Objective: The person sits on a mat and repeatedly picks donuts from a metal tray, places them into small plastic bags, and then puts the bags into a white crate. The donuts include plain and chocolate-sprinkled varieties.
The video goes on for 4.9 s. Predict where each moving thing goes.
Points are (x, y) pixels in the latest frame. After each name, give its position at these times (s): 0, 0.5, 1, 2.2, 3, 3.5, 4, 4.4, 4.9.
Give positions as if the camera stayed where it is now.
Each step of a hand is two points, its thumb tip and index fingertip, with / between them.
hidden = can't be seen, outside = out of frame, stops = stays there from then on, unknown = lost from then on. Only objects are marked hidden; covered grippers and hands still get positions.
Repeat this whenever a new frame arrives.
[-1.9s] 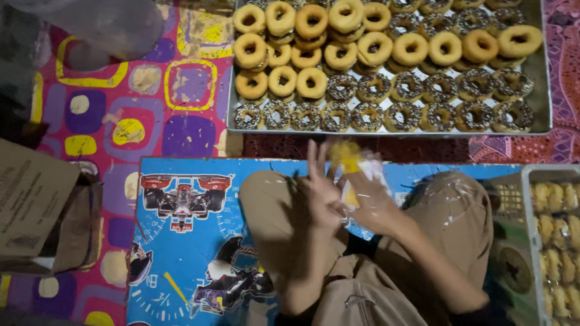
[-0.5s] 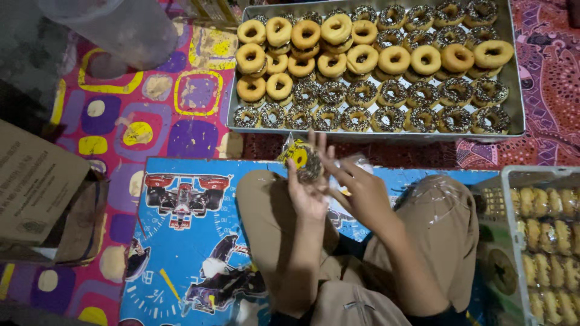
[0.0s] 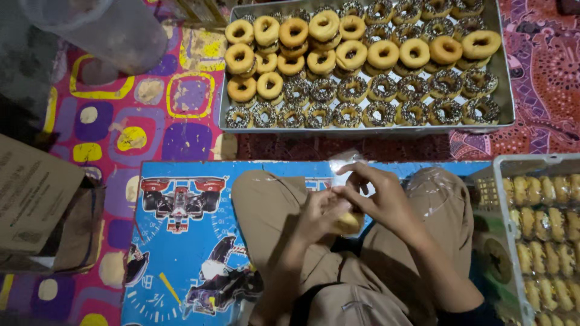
chocolate-sprinkled donut: (348, 220) (348, 227) (314, 181) (277, 212) (307, 163) stops
chocolate-sprinkled donut: (239, 58) (239, 58) (239, 58) (239, 58) (239, 58) (239, 58) (234, 64) (270, 121) (293, 178)
clear bag with yellow logo: (345, 216) (346, 223) (314, 182) (277, 215) (308, 163) stops
clear bag with yellow logo: hidden hidden hidden hidden (341, 185) (328, 151) (234, 178) (249, 164) (293, 175)
left hand: (338, 201)/(348, 196) (344, 211)/(342, 214) (303, 195)/(284, 172) (265, 220)/(261, 223) (329, 169)/(320, 157) (298, 181)/(302, 157) (217, 179)/(225, 173) (231, 170)/(243, 156) (273, 174)/(281, 149)
right hand: (342, 192)/(346, 184) (355, 210)/(350, 197) (320, 204)/(323, 161) (296, 213)/(294, 217) (350, 184)/(349, 184) (317, 191)/(320, 154) (226, 72)/(246, 57) (285, 150)/(293, 112) (301, 196)/(306, 164)

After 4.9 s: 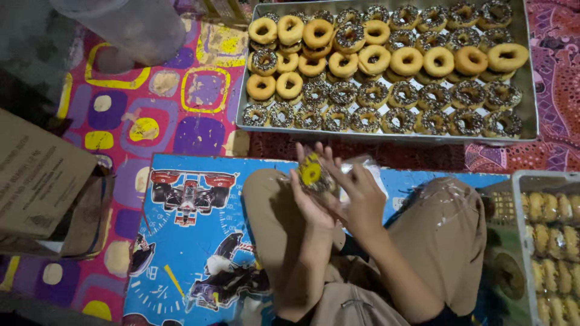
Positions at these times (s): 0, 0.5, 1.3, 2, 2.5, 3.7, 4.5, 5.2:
chocolate-sprinkled donut: (316, 175) (356, 219) (333, 217) (324, 222) (299, 171) (319, 163) stops
chocolate-sprinkled donut: (264, 62) (264, 62) (264, 62) (264, 62) (264, 62) (264, 62) (259, 55) (297, 158)
clear bag with yellow logo: (313, 172) (350, 215) (332, 215) (322, 218) (298, 174) (319, 163) stops
clear bag with yellow logo: hidden hidden hidden hidden hidden (362, 193) (229, 158) (290, 155)
left hand: (290, 170)/(299, 145) (318, 179)/(315, 169) (325, 207)/(329, 201) (310, 183)/(321, 185) (285, 181)/(278, 183) (386, 203)/(389, 197) (208, 155)/(215, 144) (271, 161)/(281, 136)
right hand: (319, 194)/(328, 161) (355, 212)/(354, 205) (424, 172)/(424, 164) (321, 206)/(317, 179) (319, 180)/(317, 186) (376, 208)/(370, 197) (255, 66)/(271, 44) (299, 179)/(309, 145)

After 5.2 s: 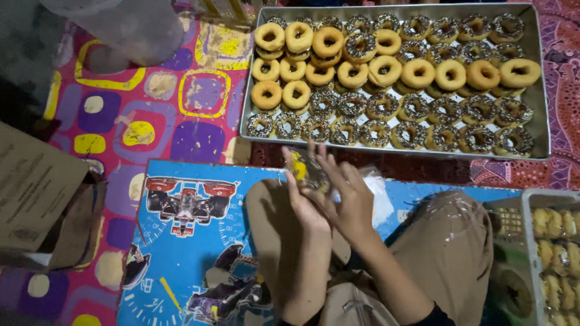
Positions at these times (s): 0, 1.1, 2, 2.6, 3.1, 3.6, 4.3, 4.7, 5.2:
chocolate-sprinkled donut: (310, 172) (373, 265) (337, 235) (305, 210) (303, 234) (290, 193) (327, 168) stops
clear bag with yellow logo: (302, 169) (364, 255) (332, 231) (304, 207) (303, 230) (290, 196) (326, 168) stops
stack of clear plastic bags: (375, 197) (375, 197) (375, 197) (375, 197) (375, 197) (375, 197) (361, 191) (362, 193) (375, 191)
left hand: (282, 175)/(292, 148) (359, 233)/(361, 231) (319, 201)/(332, 199) (293, 199)/(289, 199) (291, 201)/(290, 202) (275, 200)/(272, 202) (321, 161)/(311, 159) (340, 171)/(321, 158) (388, 206)/(392, 203)
right hand: (311, 194)/(323, 160) (377, 243)/(373, 231) (330, 223)/(336, 192) (325, 204)/(318, 198) (316, 228)/(318, 225) (305, 201)/(301, 207) (366, 198)/(369, 184) (362, 193)/(362, 189) (382, 227)/(377, 217)

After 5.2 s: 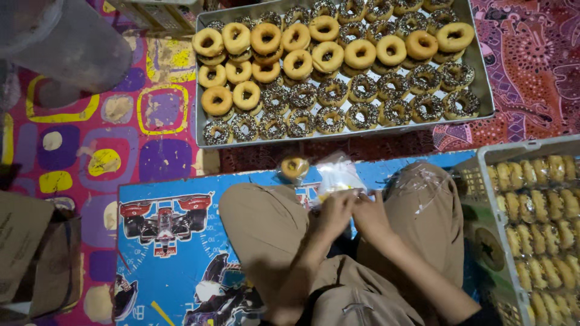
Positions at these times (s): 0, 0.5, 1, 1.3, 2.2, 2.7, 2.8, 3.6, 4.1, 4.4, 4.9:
chocolate-sprinkled donut: (246, 95) (246, 95) (246, 95) (246, 95) (246, 95) (246, 95) (246, 95) (246, 95) (245, 95) (297, 183) (279, 177)
clear bag with yellow logo: hidden hidden hidden hidden (367, 216) (365, 211) (363, 214) (233, 192) (228, 183) (250, 178) (274, 173)
left hand: (355, 193)/(359, 189) (334, 196)/(345, 200) (361, 181)/(362, 176) (348, 174)/(346, 174) (339, 185)/(341, 189) (359, 210)/(354, 187) (371, 219)/(368, 197) (216, 189)/(221, 185) (205, 183)/(215, 170) (228, 178)/(239, 157) (264, 174)/(260, 154)
right hand: (356, 214)/(349, 205) (355, 221)/(346, 212) (366, 223)/(354, 213) (395, 229)/(378, 211) (384, 236)/(368, 218) (381, 230)/(369, 216) (369, 230)/(361, 220) (255, 124)/(260, 117) (249, 105)/(235, 85) (304, 198)/(314, 169) (319, 201)/(329, 186)

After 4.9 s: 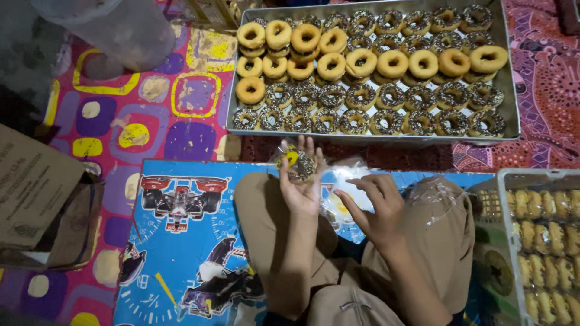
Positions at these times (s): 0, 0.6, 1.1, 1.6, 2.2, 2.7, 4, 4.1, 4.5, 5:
chocolate-sprinkled donut: (312, 165) (312, 165) (312, 165) (312, 165) (312, 165) (312, 165) (310, 165) (313, 165) (360, 192) (480, 215)
chocolate-sprinkled donut: (298, 165) (361, 233) (329, 216) (318, 192) (287, 205) (278, 209) (349, 204) (355, 206) (406, 200) (477, 236)
clear bag with yellow logo: (312, 165) (312, 165) (312, 165) (312, 165) (312, 165) (312, 165) (310, 165) (313, 165) (358, 192) (480, 215)
clear bag with yellow logo: (294, 160) (357, 230) (328, 214) (316, 195) (287, 202) (278, 205) (347, 205) (353, 207) (402, 201) (470, 237)
left hand: (285, 160)/(283, 141) (354, 212)/(355, 217) (328, 203)/(337, 199) (294, 200)/(291, 181) (266, 174)/(270, 178) (258, 172)/(262, 175) (301, 179)/(320, 154) (307, 166)/(324, 150) (362, 173)/(376, 179) (498, 217)/(494, 189)
right hand: (335, 186)/(346, 173) (357, 208)/(351, 193) (410, 172)/(408, 164) (308, 199)/(323, 158) (300, 179)/(300, 178) (287, 176)/(289, 180) (345, 211)/(350, 192) (351, 214)/(355, 193) (413, 201)/(418, 192) (501, 222)/(499, 211)

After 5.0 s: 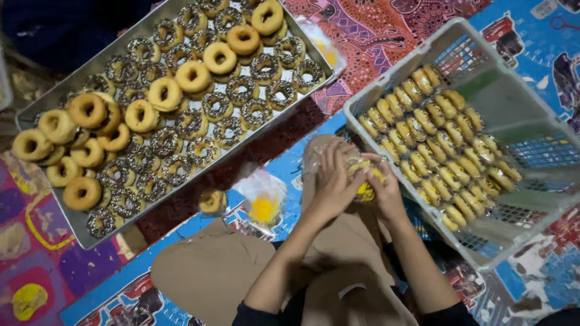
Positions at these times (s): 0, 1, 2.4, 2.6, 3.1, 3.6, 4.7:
chocolate-sprinkled donut: (212, 201) (219, 200) (403, 151) stops
chocolate-sprinkled donut: (367, 186) (378, 123) stops
clear bag with yellow logo: (212, 201) (219, 200) (403, 148) (398, 152) stops
clear bag with yellow logo: (365, 188) (378, 121) stops
clear bag with yellow logo: hidden hidden hidden hidden (263, 208) (264, 204) (137, 288)
left hand: (363, 169)/(347, 146) (232, 206)/(215, 204) (244, 217)/(259, 205) (204, 244)/(214, 229) (203, 282)/(212, 268) (276, 214)/(250, 209) (113, 298)/(117, 289)
right hand: (371, 169)/(367, 157) (413, 109)/(409, 108) (406, 152)/(421, 153) (405, 145)/(435, 138) (260, 197)/(257, 193) (267, 183)/(269, 181) (95, 218)/(94, 192)

